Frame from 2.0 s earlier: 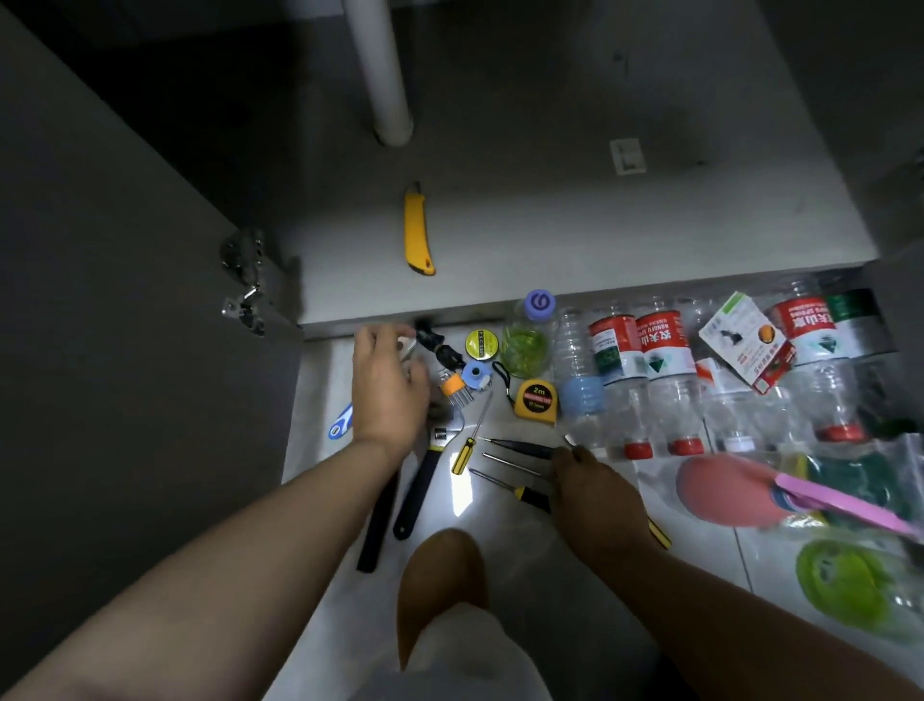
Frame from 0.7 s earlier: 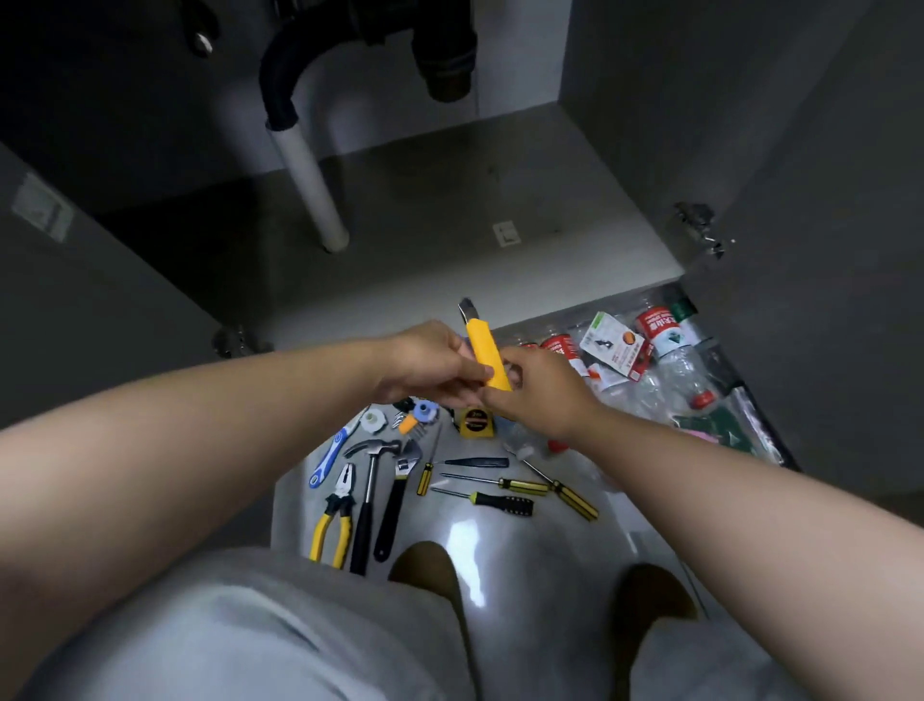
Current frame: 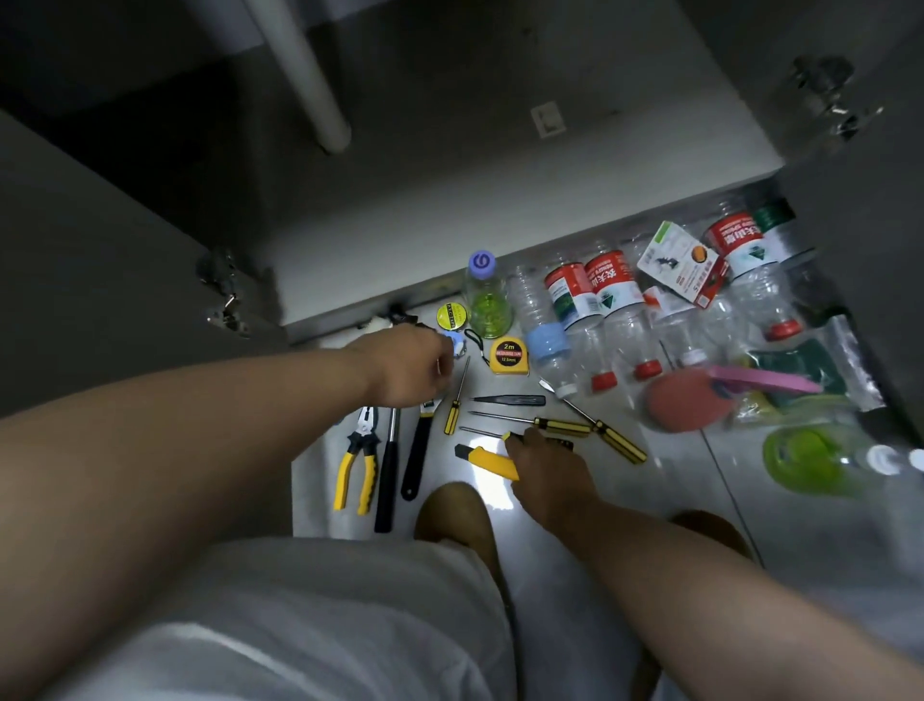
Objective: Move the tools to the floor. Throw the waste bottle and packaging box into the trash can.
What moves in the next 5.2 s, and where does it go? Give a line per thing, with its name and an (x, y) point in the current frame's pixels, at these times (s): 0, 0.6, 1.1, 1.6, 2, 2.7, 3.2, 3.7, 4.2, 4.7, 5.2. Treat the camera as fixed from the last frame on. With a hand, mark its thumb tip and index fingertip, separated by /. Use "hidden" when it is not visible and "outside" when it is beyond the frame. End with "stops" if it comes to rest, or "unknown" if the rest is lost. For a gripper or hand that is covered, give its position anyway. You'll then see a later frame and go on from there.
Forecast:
white and red packaging box: (681, 263) (681, 263) (670, 253) (665, 243) (622, 176) (613, 193) (617, 215) (741, 130) outside outside outside
white-capped bottle with red and white label: (676, 321) (676, 321) (676, 321) (676, 321) (676, 321) (665, 295) (669, 288) (877, 236) hidden outside outside
left hand: (448, 375)/(446, 370) (494, 344)/(490, 340) (583, 302)/(575, 311) (585, 317)/(582, 314) (620, 212)/(606, 191) (602, 206)/(597, 199) (608, 221)/(602, 217) (728, 148)/(733, 159) outside outside outside
right hand: (522, 476)/(511, 442) (574, 355)/(558, 338) (672, 293)/(697, 227) (651, 281)/(687, 223) (597, 193)/(618, 170) (660, 313)/(684, 302) (647, 301)/(682, 299) (827, 207)/(910, 224) unknown

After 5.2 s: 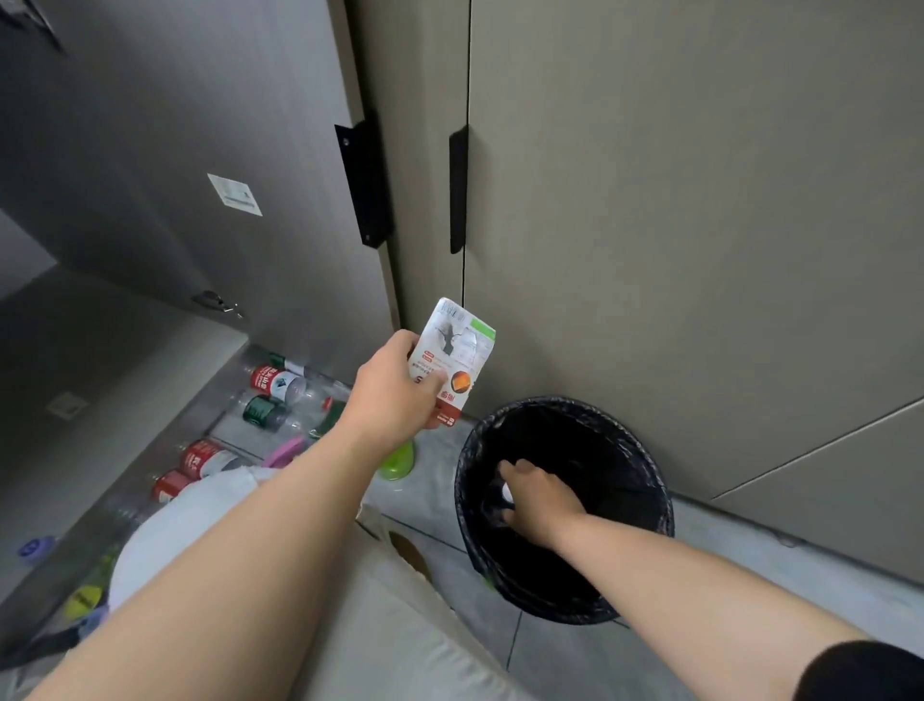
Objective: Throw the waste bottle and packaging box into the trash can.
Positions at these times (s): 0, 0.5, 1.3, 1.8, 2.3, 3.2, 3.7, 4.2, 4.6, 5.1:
white and red packaging box: (453, 358) (484, 376) (553, 519) (550, 535) stops
red-capped bottle with red label: (209, 461) (209, 461) (209, 461) (209, 461) (209, 461) (214, 466) (147, 541) (148, 550) (101, 475) (278, 361)
red-capped bottle with red label: (173, 487) (173, 487) (173, 487) (173, 487) (173, 487) (173, 487) (173, 487) (191, 493) (177, 414) (356, 344)
left hand: (439, 366)/(435, 354) (464, 384)/(464, 364) (465, 419)/(477, 418) (433, 416)/(443, 417) (164, 419)/(172, 419) (180, 530)/(178, 522) (145, 518)/(160, 520) (134, 525)/(178, 534) (120, 466)/(133, 458) (304, 354)/(300, 353)
right hand: (501, 512)/(501, 474) (539, 459)/(522, 450) (578, 501)/(561, 492) (551, 452)/(544, 457) (298, 394)/(282, 406) (212, 479)/(231, 467) (194, 499)/(197, 501) (193, 507)/(214, 486) (179, 411)/(191, 402) (380, 310)/(396, 292)

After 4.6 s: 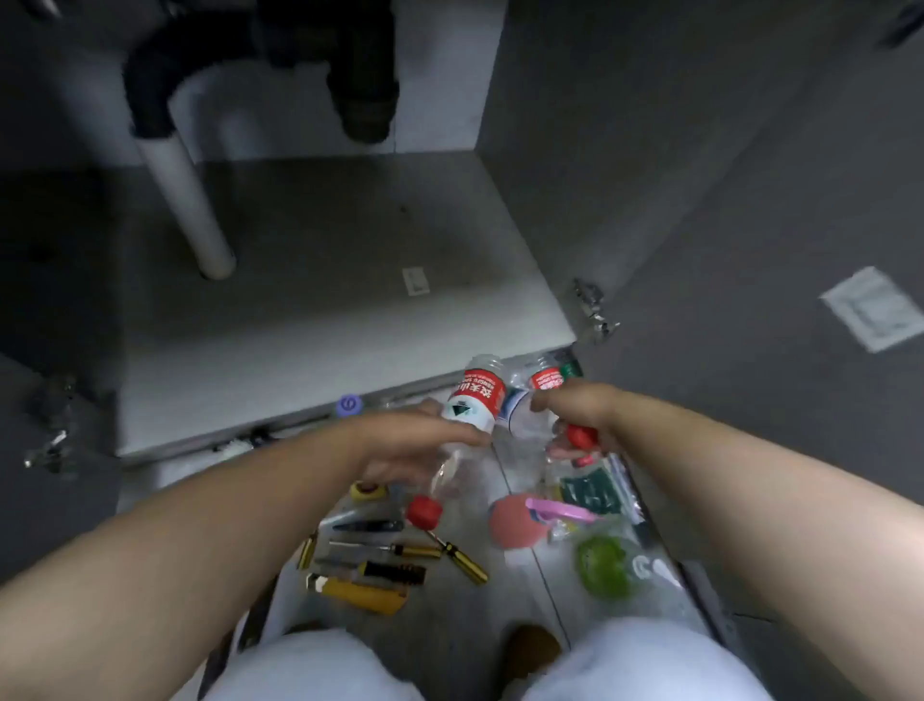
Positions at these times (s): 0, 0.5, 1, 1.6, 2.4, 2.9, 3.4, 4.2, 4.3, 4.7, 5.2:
red-capped bottle with red label: (463, 429) (917, 659) outside outside outside outside outside hidden hidden hidden hidden
red-capped bottle with red label: (537, 416) outside outside outside stops
clear bottle with blue label: (395, 446) (395, 446) (395, 446) (395, 446) (395, 446) (395, 446) (395, 446) (395, 446) (395, 446) (404, 457) (426, 460)
left hand: (491, 446)/(482, 425) outside/(849, 593) outside outside outside outside outside (501, 435)/(503, 438) (444, 417)/(450, 425) (365, 495)/(373, 506) (414, 454)/(397, 456)
right hand: (536, 410)/(550, 410) outside outside outside outside outside outside (661, 534)/(638, 510) (585, 503)/(570, 481) (385, 484)/(424, 452) (403, 480)/(410, 483)

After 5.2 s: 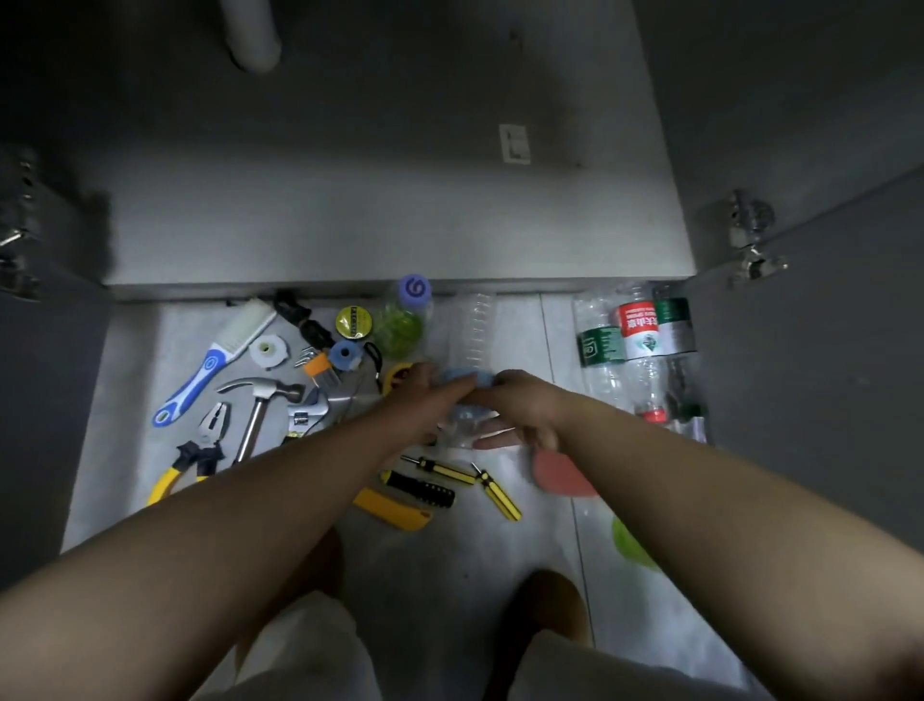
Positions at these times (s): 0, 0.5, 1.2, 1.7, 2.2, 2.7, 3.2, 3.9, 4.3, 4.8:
clear bottle with blue label: (469, 373) (520, 372) (549, 349) outside outside outside outside hidden outside outside
white-capped bottle with dark green label: (602, 353) (603, 355) (638, 345) outside outside outside outside outside stops
left hand: (479, 371)/(450, 365) (552, 374)/(521, 357) (572, 367)/(545, 349) outside/(901, 468) outside outside outside outside outside outside
right hand: (457, 398)/(461, 401) (608, 390)/(631, 389) (647, 356)/(675, 368) outside outside outside outside unknown

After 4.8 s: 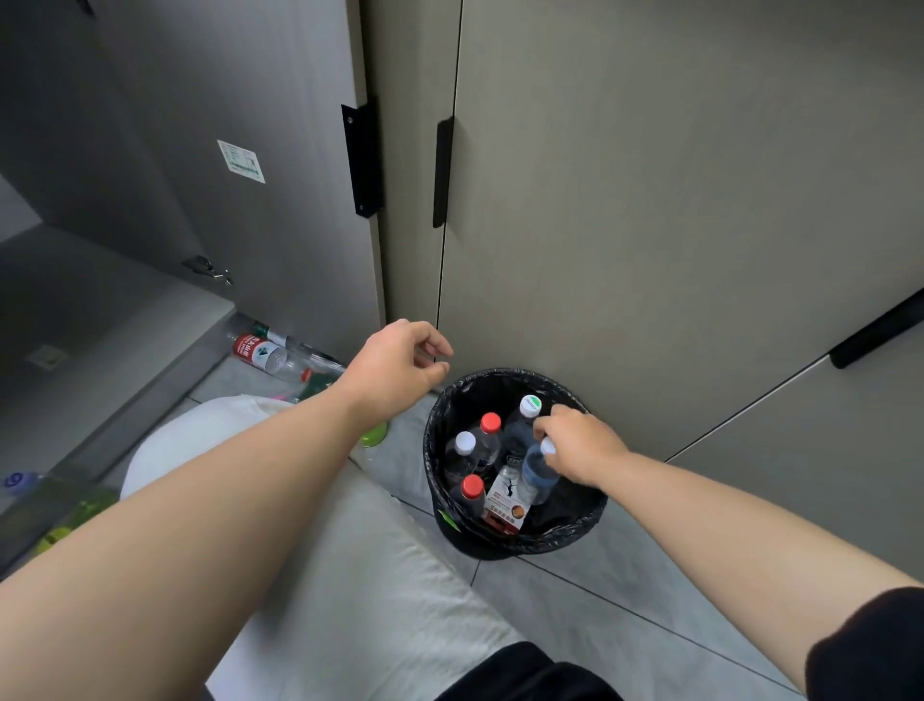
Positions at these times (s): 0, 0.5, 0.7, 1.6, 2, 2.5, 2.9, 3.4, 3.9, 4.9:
clear bottle with blue label: (540, 468) (543, 476) (501, 477) stops
red-capped bottle with red label: (269, 356) (269, 356) (269, 356) (263, 355) (259, 373) (196, 420) (191, 433) (192, 435) (169, 403) (420, 359)
green-capped bottle with green and white label: (274, 337) (274, 337) (274, 337) (274, 337) (274, 337) (274, 337) (274, 335) (259, 367) (237, 345) (542, 399)
left hand: (440, 364)/(447, 358) (435, 365)/(445, 362) (429, 355)/(435, 353) (170, 404)/(177, 406) (202, 418)/(193, 415) (183, 411)/(192, 417) (179, 422)/(187, 428) (184, 425)/(187, 430) (154, 388)/(152, 395) (412, 357)/(389, 359)
right hand: (550, 448)/(540, 437) (555, 455)/(551, 433) (524, 409)/(537, 404) (275, 385)/(285, 359) (241, 394)/(263, 379) (222, 393)/(235, 384) (261, 375)/(274, 338) (258, 395)/(267, 356) (229, 347)/(250, 318) (540, 351)/(543, 349)

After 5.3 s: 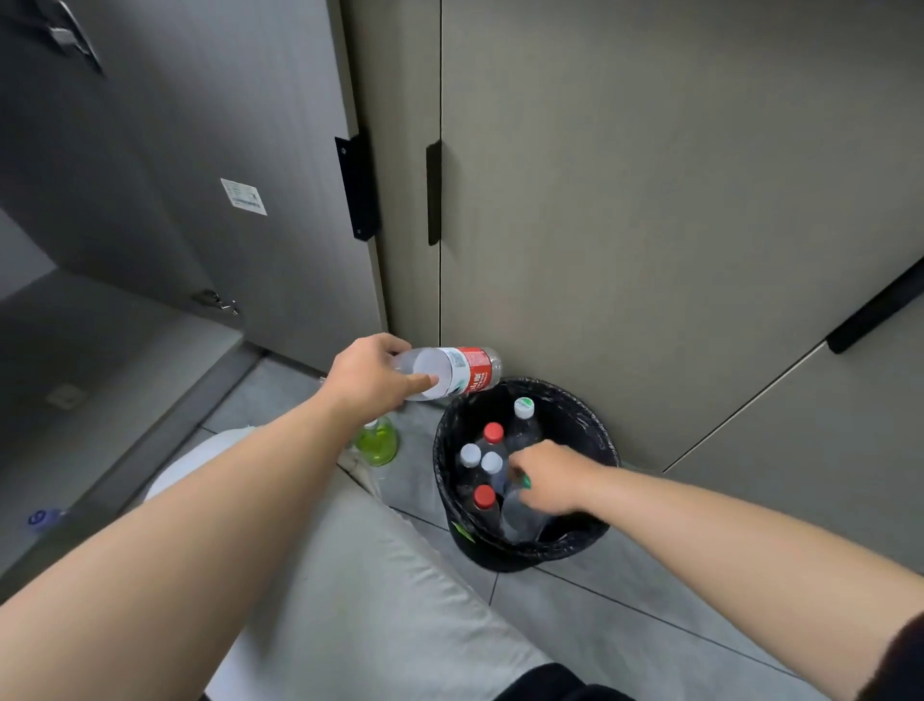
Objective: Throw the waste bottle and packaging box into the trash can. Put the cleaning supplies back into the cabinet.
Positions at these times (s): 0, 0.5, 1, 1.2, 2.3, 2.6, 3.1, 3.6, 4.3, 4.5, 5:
red-capped bottle with red label: (445, 371) (472, 375) (493, 416) (498, 426) (537, 511) (544, 510) (544, 510) hidden hidden hidden hidden
green-capped bottle with green and white label: (523, 509) (506, 525) (506, 525) (506, 525) (506, 525) (506, 525) (506, 525) hidden hidden hidden hidden
green soap pump bottle: (377, 441) (377, 441) (377, 441) (377, 441) (377, 441) (377, 441) (377, 441) (377, 440) (262, 378) (253, 373) (236, 374)
pink spray bottle: (296, 469) (296, 469) (296, 469) (296, 469) (296, 469) (296, 469) (296, 469) (291, 470) (274, 479) (266, 479) (266, 479)
left hand: (437, 375)/(413, 353) (464, 370)/(433, 340) (488, 401)/(454, 377) (486, 414)/(475, 381) (444, 395)/(453, 392) (383, 366)/(380, 369) (215, 418)/(215, 411) (271, 447)/(275, 437) (249, 464)/(259, 445) (224, 469)/(231, 450) (80, 484)/(55, 475)
right hand: (524, 492)/(521, 487) (549, 442)/(536, 448) (452, 371)/(457, 345) (481, 381)/(489, 362) (547, 509)/(539, 489) (472, 414)/(479, 413) (354, 411)/(350, 394) (359, 417)/(356, 415) (233, 343)/(243, 347) (228, 349)/(230, 347) (215, 365)/(195, 353)

